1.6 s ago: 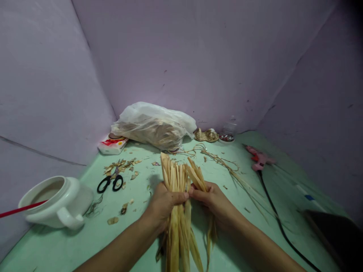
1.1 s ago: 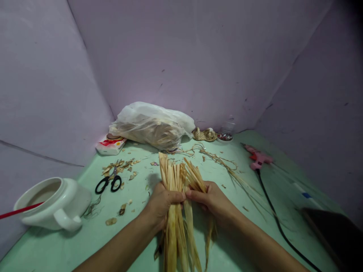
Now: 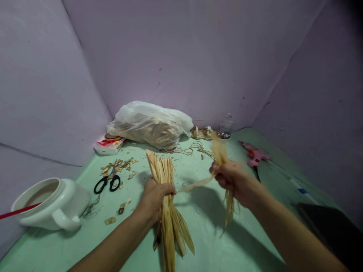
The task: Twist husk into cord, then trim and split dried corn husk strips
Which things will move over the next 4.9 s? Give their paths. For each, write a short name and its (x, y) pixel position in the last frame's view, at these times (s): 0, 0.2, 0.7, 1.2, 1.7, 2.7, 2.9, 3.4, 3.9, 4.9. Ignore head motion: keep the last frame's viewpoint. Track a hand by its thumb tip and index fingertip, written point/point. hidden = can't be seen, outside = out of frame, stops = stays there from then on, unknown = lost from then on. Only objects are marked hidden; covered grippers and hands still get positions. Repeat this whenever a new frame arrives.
thick bundle of wide dried corn husks: (167, 208) (167, 208) (172, 209) (175, 210) (171, 210) (175, 211) (175, 211) (174, 211) (174, 213) (167, 207)
small bunch of thin split corn husk strips: (225, 175) (285, 154) (201, 197) (203, 198) (208, 195) (204, 199) (203, 199) (203, 199) (202, 199) (260, 159)
left hand: (175, 189)/(172, 187) (175, 189)/(173, 187) (186, 193)/(187, 188) (189, 196)/(190, 188) (182, 190)/(182, 188) (186, 194)/(187, 181) (188, 193)/(188, 182) (188, 196)/(190, 182) (187, 198)/(189, 184) (180, 189)/(176, 184)
right hand: (216, 171)/(217, 172) (284, 139)/(276, 154) (188, 189)/(191, 193) (186, 188)/(187, 194) (193, 177)/(194, 182) (186, 185)/(192, 191) (185, 189)/(187, 190) (183, 193)/(185, 188) (184, 197)/(185, 191) (249, 158)/(237, 157)

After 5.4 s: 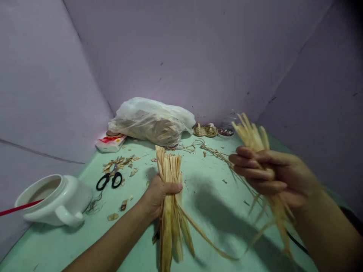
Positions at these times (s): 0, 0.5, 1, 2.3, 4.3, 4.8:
small bunch of thin split corn husk strips: (264, 170) (228, 185) (201, 195) (261, 169) (283, 164) (205, 195)
left hand: (184, 188)/(178, 180) (184, 187)/(180, 179) (191, 187)/(190, 179) (183, 185)/(177, 179) (184, 186)/(180, 179) (190, 188)/(190, 178)

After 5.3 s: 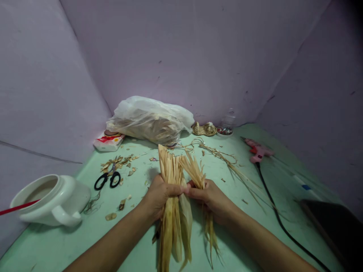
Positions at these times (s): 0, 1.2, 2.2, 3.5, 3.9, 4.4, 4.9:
thick bundle of wide dried corn husks: (172, 206) (171, 206) (169, 206) (161, 200) (171, 207) (164, 204) (165, 206)
small bunch of thin split corn husk strips: (204, 195) (204, 193) (203, 194) (308, 151) (205, 191) (219, 188) (197, 203)
left hand: (189, 191)/(189, 177) (186, 189)/(183, 182) (186, 188)/(181, 184) (176, 182)/(169, 179) (188, 195)/(185, 185) (183, 184)/(175, 180) (180, 184)/(178, 186)
right hand: (184, 193)/(186, 191) (183, 184)/(191, 189) (184, 185)/(190, 190) (269, 141)/(259, 145) (183, 186)/(187, 188) (197, 175)/(207, 182) (185, 187)/(180, 193)

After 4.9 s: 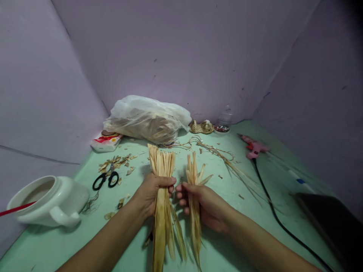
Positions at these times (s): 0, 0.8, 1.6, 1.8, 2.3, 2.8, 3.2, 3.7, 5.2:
thick bundle of wide dried corn husks: (163, 203) (168, 206) (172, 207) (170, 207) (171, 207) (168, 206) (168, 207) (171, 199) (171, 201)
small bunch of thin split corn husk strips: (195, 199) (203, 191) stops
left hand: (177, 181)/(175, 183) (183, 185)/(182, 187) (187, 188)/(186, 189) (182, 184)/(182, 185) (188, 194)/(189, 181) (180, 191)/(180, 182) (179, 191)/(180, 183) (183, 189)/(184, 180) (185, 186)/(184, 176)
right hand: (182, 185)/(178, 191) (187, 175)/(190, 182) (187, 175)/(192, 182) (190, 176)/(197, 183) (183, 180)/(189, 188) (184, 181)/(188, 185) (183, 187)/(189, 191) (181, 189)/(190, 190) (189, 190)/(195, 191)

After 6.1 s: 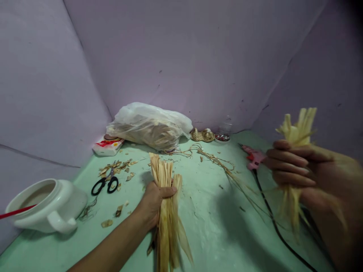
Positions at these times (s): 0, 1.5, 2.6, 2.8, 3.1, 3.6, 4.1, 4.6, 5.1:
thick bundle of wide dried corn husks: (167, 211) (167, 213) (172, 218) (169, 218) (168, 217) (169, 214) (171, 217) (172, 219) (167, 216)
small bunch of thin split corn husk strips: (294, 162) (217, 191) (201, 206) (204, 198) (252, 176) (205, 202) (204, 204) (203, 206) (233, 170)
left hand: (179, 190)/(174, 183) (180, 191)/(175, 185) (187, 201)/(186, 189) (183, 197)/(179, 192) (182, 194)/(177, 187) (183, 196)/(180, 187) (189, 197)/(188, 187) (187, 201)/(187, 190) (180, 193)/(176, 185)
right hand: (280, 152)/(273, 151) (215, 180)/(216, 180) (184, 193)/(193, 203) (192, 183)/(196, 193) (247, 156)/(251, 159) (185, 189)/(194, 193) (182, 199)/(189, 199) (183, 200)/(191, 201) (226, 163)/(228, 165)

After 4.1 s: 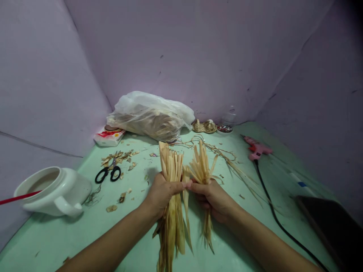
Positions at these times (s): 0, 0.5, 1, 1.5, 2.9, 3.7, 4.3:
small bunch of thin split corn husk strips: (205, 190) (204, 192) (235, 158) (224, 169) (206, 186) (207, 181) (280, 159)
left hand: (191, 184)/(190, 175) (189, 187)/(189, 178) (182, 181)/(178, 174) (184, 182)/(179, 173) (190, 186)/(189, 177) (184, 182)/(181, 178) (182, 179)/(177, 173)
right hand: (184, 186)/(190, 187) (185, 187)/(192, 188) (229, 152)/(231, 153) (212, 163)/(210, 162) (186, 184)/(193, 185) (199, 171)/(197, 176) (243, 161)/(243, 171)

